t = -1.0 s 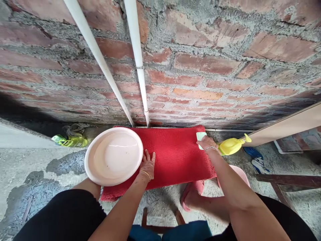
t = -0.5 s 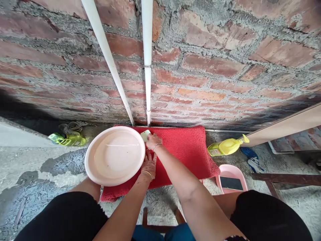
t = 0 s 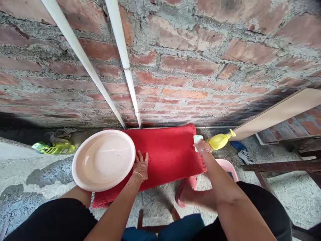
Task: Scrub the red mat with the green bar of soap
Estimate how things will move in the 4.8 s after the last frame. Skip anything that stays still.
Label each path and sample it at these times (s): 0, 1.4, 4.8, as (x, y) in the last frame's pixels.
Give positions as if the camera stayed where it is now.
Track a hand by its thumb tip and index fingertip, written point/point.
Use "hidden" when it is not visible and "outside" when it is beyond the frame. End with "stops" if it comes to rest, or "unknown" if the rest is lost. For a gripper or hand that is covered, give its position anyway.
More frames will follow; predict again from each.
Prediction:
green bar of soap: (198, 142) (158, 154) (164, 162)
left hand: (144, 180)/(147, 154) (146, 177)/(142, 156) (126, 180)/(126, 173)
right hand: (193, 144)/(198, 143) (159, 164)/(161, 158) (160, 166)/(165, 162)

